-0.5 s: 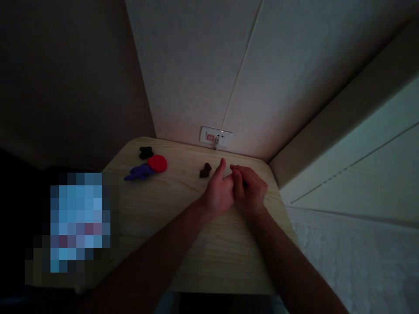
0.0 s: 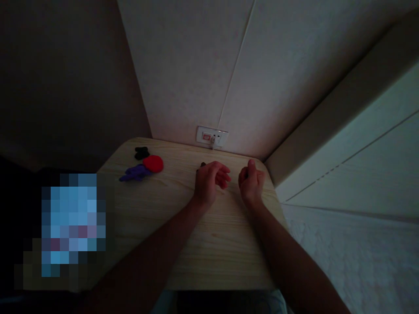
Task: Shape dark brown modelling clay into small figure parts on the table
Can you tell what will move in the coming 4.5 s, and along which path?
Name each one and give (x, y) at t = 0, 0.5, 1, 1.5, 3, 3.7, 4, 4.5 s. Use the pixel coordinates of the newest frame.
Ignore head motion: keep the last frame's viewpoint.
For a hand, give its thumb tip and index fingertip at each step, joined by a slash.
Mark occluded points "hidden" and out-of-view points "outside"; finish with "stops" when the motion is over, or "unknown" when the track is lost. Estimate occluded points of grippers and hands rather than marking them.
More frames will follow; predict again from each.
large dark brown clay lump: (247, 174) (239, 172) (237, 170) (235, 168) (208, 175) (214, 178) (233, 185) (218, 177)
left hand: (220, 162)/(228, 172) (222, 163)/(227, 173) (224, 166)/(228, 175) (229, 169)/(226, 169) (213, 153)/(209, 178) (216, 153)/(222, 178) (231, 166)/(241, 159) (215, 158)/(230, 147)
right hand: (252, 158)/(242, 182) (229, 168)/(230, 162) (228, 165)/(235, 186) (230, 174)/(235, 161) (229, 174)/(227, 166) (237, 170)/(231, 162) (245, 169)/(237, 152) unknown

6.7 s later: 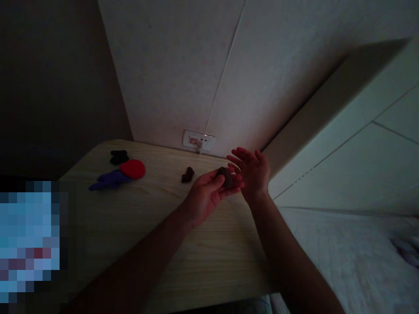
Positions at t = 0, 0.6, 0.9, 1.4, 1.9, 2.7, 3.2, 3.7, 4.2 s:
large dark brown clay lump: (225, 178) (220, 174) (224, 174) (218, 177) (211, 181) (216, 180) (217, 183) (223, 186) (225, 191)
left hand: (227, 174)/(233, 170) (214, 162)/(224, 172) (221, 172)/(226, 173) (218, 170)/(222, 174) (207, 164)/(211, 187) (212, 172)/(216, 177) (220, 179)/(221, 182) (222, 180)/(221, 185) (226, 185)/(222, 195)
right hand: (256, 147)/(239, 150) (214, 185)/(217, 160) (217, 186)/(222, 160) (220, 180)/(220, 169) (209, 188)/(209, 182) (219, 182)/(213, 191) (223, 178)/(219, 197) (227, 175)/(224, 196) (226, 174)/(227, 196)

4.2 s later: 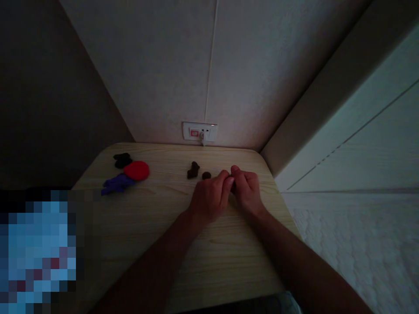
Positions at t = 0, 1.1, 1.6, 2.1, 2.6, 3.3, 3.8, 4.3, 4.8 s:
large dark brown clay lump: (233, 184) (228, 168) (225, 166) (223, 168) (224, 172) (224, 169) (226, 170) (225, 175) (229, 176)
left hand: (233, 178)/(230, 188) (230, 175)/(225, 160) (228, 172)/(226, 162) (231, 174)/(222, 164) (227, 168)/(228, 163) (224, 163)/(226, 159) (226, 164)/(226, 159) (228, 167)/(228, 163) (231, 172)/(232, 165)
right hand: (232, 166)/(236, 188) (230, 169)/(226, 165) (226, 171)/(225, 161) (228, 169)/(225, 157) (225, 169)/(222, 165) (229, 167)/(227, 160) (233, 168)/(227, 160) (228, 167)/(228, 167) (230, 167)/(232, 168)

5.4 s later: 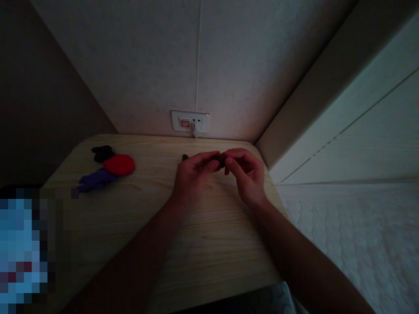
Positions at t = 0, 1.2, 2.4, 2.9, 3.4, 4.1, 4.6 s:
right hand: (225, 159)/(227, 158) (223, 158)/(222, 153) stops

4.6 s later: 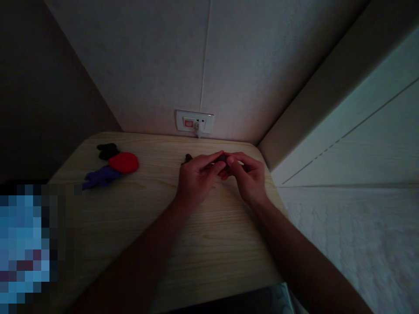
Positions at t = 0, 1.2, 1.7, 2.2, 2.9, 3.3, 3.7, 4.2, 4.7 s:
large dark brown clay lump: (222, 160) (219, 158) (216, 155) (220, 165) (218, 167) (220, 166) (220, 169) (219, 172) (220, 172)
left hand: (225, 164)/(224, 152) (220, 159)/(218, 150) (220, 156)/(216, 151) (229, 167)/(229, 170) (228, 170)/(230, 163) (227, 169)/(231, 160) (228, 172)/(233, 164) (228, 175)/(233, 168) (229, 176)/(233, 168)
right hand: (228, 160)/(223, 156) (221, 163)/(226, 152) (221, 163)/(222, 156) (224, 161)/(224, 164) (226, 161)/(226, 159) (228, 167)/(224, 157) (224, 169)/(223, 159) stops

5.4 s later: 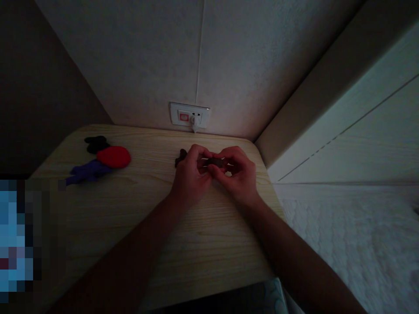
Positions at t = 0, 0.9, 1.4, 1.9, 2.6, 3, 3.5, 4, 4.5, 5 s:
left hand: (224, 170)/(209, 158) (225, 171)/(212, 165) (223, 170)/(210, 159) (225, 172)/(216, 157) (226, 175)/(218, 160) (223, 173)/(218, 158) (226, 167)/(215, 154) (225, 168)/(218, 160) (226, 167)/(214, 159) (226, 165)/(214, 158)
right hand: (209, 168)/(215, 160) (213, 165)/(218, 166) (208, 170)/(216, 161) (212, 167)/(217, 163) (217, 159)/(222, 164) (212, 166)/(218, 163) (211, 163)/(218, 159) (222, 154)/(227, 162) (219, 157)/(222, 159) (214, 163)/(221, 159)

